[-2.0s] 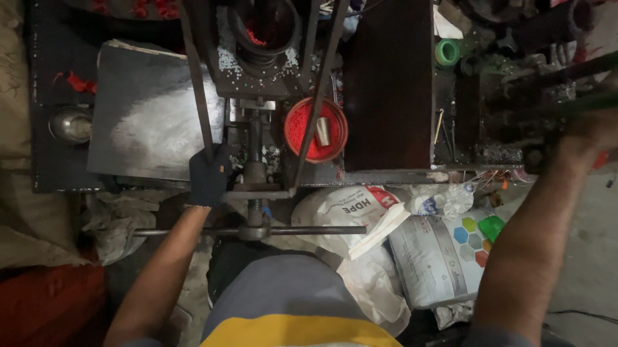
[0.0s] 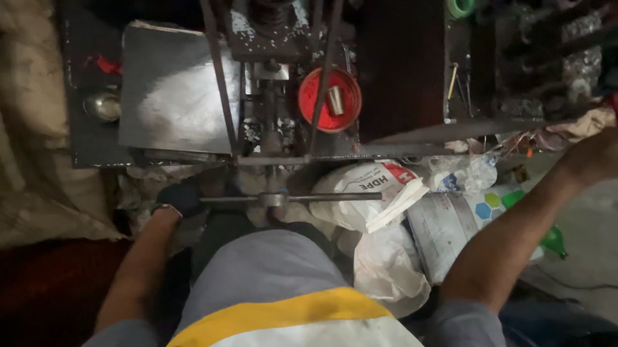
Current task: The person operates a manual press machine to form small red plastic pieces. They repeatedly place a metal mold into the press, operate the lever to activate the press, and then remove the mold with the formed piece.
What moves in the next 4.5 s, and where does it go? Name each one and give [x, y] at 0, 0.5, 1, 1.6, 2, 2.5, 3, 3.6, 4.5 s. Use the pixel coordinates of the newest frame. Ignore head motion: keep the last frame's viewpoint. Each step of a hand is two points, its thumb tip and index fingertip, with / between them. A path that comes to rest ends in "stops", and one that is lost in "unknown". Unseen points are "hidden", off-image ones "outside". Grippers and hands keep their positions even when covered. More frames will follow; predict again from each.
steel mold half with cavity: [269, 71] [269, 71] [269, 71] [269, 71] [269, 71] [269, 71] [269, 71] [228, 84] [164, 104]
left hand: [201, 203]/[196, 195] [207, 199]/[207, 185] [213, 188]/[214, 187] [167, 160]/[178, 157] [195, 145]/[200, 144] [190, 138]/[201, 143] [203, 127]/[211, 128] [246, 73]/[236, 46] [156, 112]/[147, 94]

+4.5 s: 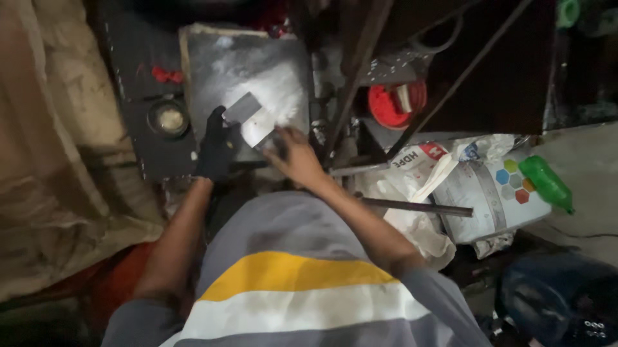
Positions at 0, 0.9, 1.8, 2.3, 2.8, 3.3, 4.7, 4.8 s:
steel mold half with guide pins: [241, 108] [254, 118] [234, 102] stops
steel mold half with cavity: [258, 127] [259, 132] [250, 122] [277, 145] [278, 143] [278, 142] [269, 133] [273, 140]
left hand: [240, 132]/[223, 111] [257, 134]/[235, 96] [243, 83]/[230, 81] [214, 90]/[212, 84] [274, 170]/[259, 139] [282, 158]/[262, 134] [220, 146]/[221, 133] [215, 131]/[211, 121]
right hand: [265, 155]/[279, 126] [253, 136]/[275, 100] [240, 137]/[265, 96] [267, 162]/[294, 128] [269, 160]/[298, 128] [288, 145]/[288, 139] [275, 126]/[287, 108] [268, 158]/[291, 127]

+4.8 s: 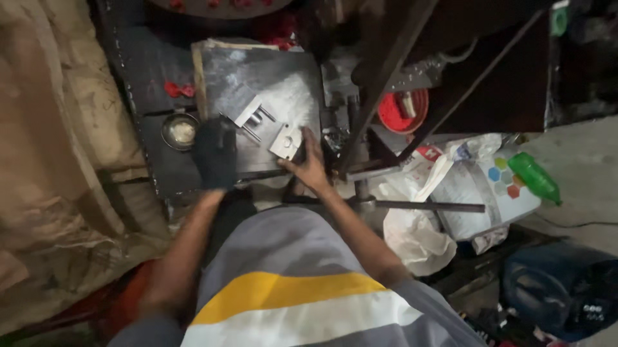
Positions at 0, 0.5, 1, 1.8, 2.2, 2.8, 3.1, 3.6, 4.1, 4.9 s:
steel mold half with guide pins: [242, 106] [242, 110] [252, 107] [275, 119] [291, 92] [330, 64] hidden hidden hidden hidden
steel mold half with cavity: [287, 142] [291, 148] [268, 123] [293, 138] [306, 108] [340, 78] [349, 81] [363, 87] stops
steel vise crossbar handle: [363, 203] [363, 203] [363, 203] [363, 203] [363, 203] [363, 203] [363, 203] [371, 204] [348, 200] [357, 197]
left hand: [232, 134]/[229, 125] [245, 108]/[236, 90] [258, 109]/[242, 82] [291, 152]/[265, 103] [303, 126]/[279, 78] [341, 91]/[322, 55] [350, 90]/[342, 59] [284, 117]/[287, 114] [289, 172]/[294, 167] [289, 228]/[287, 216]
right hand: [282, 160]/[305, 128] [282, 163]/[305, 128] [256, 139]/[280, 101] [378, 143]/[382, 138] [375, 142]/[380, 140] [375, 143]/[379, 138] [375, 145]/[378, 142] [388, 182]/[393, 178] [348, 189]/[345, 191] [454, 165]/[456, 182]

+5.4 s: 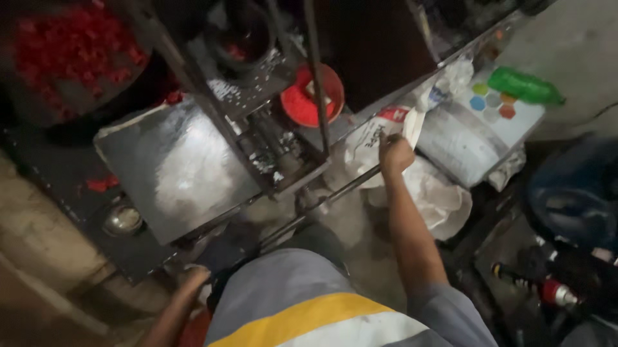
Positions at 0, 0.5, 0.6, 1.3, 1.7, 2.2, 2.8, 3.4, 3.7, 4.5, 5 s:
left hand: [247, 238]/[241, 223] [245, 164]/[251, 166] [249, 162]/[251, 165] [250, 164]/[255, 164] [250, 164]/[258, 169] [249, 163]/[256, 168] [248, 163]/[253, 164] [249, 164]/[257, 169] [249, 166]/[255, 165] [241, 157]/[247, 165] [246, 193]/[238, 187]
right hand: [380, 133]/[389, 139] outside outside outside outside outside outside outside outside outside outside

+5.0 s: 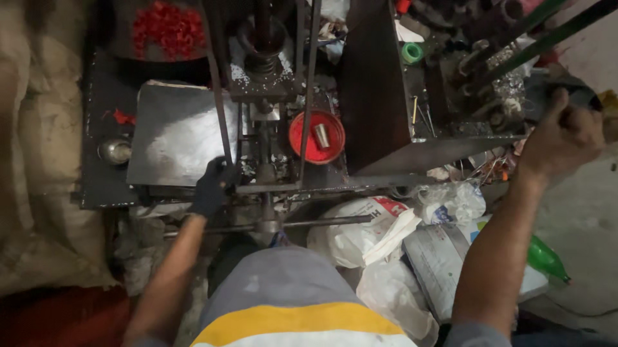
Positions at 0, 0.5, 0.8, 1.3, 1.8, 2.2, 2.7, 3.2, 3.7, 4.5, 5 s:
steel vise crossbar handle: [268, 227] [273, 232] [283, 234] [283, 236] [277, 242] [277, 235] [289, 244] stops
left hand: [231, 182]/[230, 175] [209, 241]/[204, 235] [219, 249]/[214, 241] [227, 236]/[222, 238] [225, 230]/[228, 227] [197, 195]/[204, 194] [208, 200]/[215, 200] [214, 202]/[222, 200] [211, 201]/[218, 198] [209, 197]/[219, 198] [213, 201]/[220, 199]
right hand: [557, 111]/[558, 123] [493, 166]/[529, 154] [390, 212]/[382, 217] [399, 214]/[387, 228] [210, 263]/[210, 264] [185, 246]/[193, 250] [294, 166]/[298, 163] [300, 137]/[299, 135] [293, 143]/[293, 134] [289, 155]/[288, 153] [319, 73]/[325, 62]

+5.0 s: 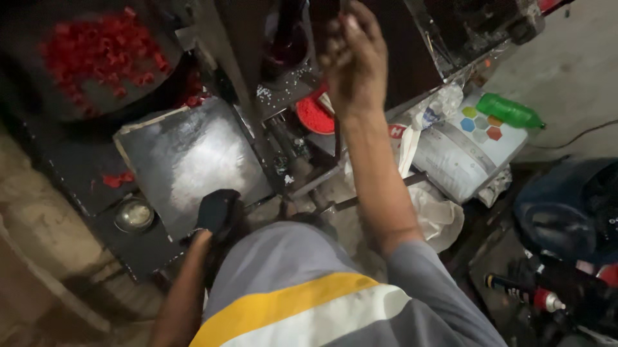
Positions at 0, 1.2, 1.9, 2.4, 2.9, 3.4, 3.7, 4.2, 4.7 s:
steel mold half with guide pins: hidden hidden [228, 100] [204, 161] [204, 167] [216, 169] [200, 161] [215, 172] [187, 164]
steel mold half with cavity: hidden hidden [245, 111] [215, 170] [210, 176] [216, 181] [197, 173] [212, 182] [199, 178]
left hand: [233, 201]/[237, 195] [245, 138]/[226, 121] [243, 130]/[214, 94] [227, 184]/[186, 170] [189, 187]/[192, 178] [217, 176]/[212, 172] [212, 172]/[190, 154] [219, 177]/[190, 155] [193, 154]/[178, 144]
right hand: [346, 26]/[345, 8] [292, 105]/[289, 104] [289, 110]/[292, 107] [256, 188]/[253, 179] [220, 194]/[223, 142] [225, 195]/[226, 157] [219, 198]/[225, 149] [215, 190]/[226, 151] [209, 195]/[216, 146]

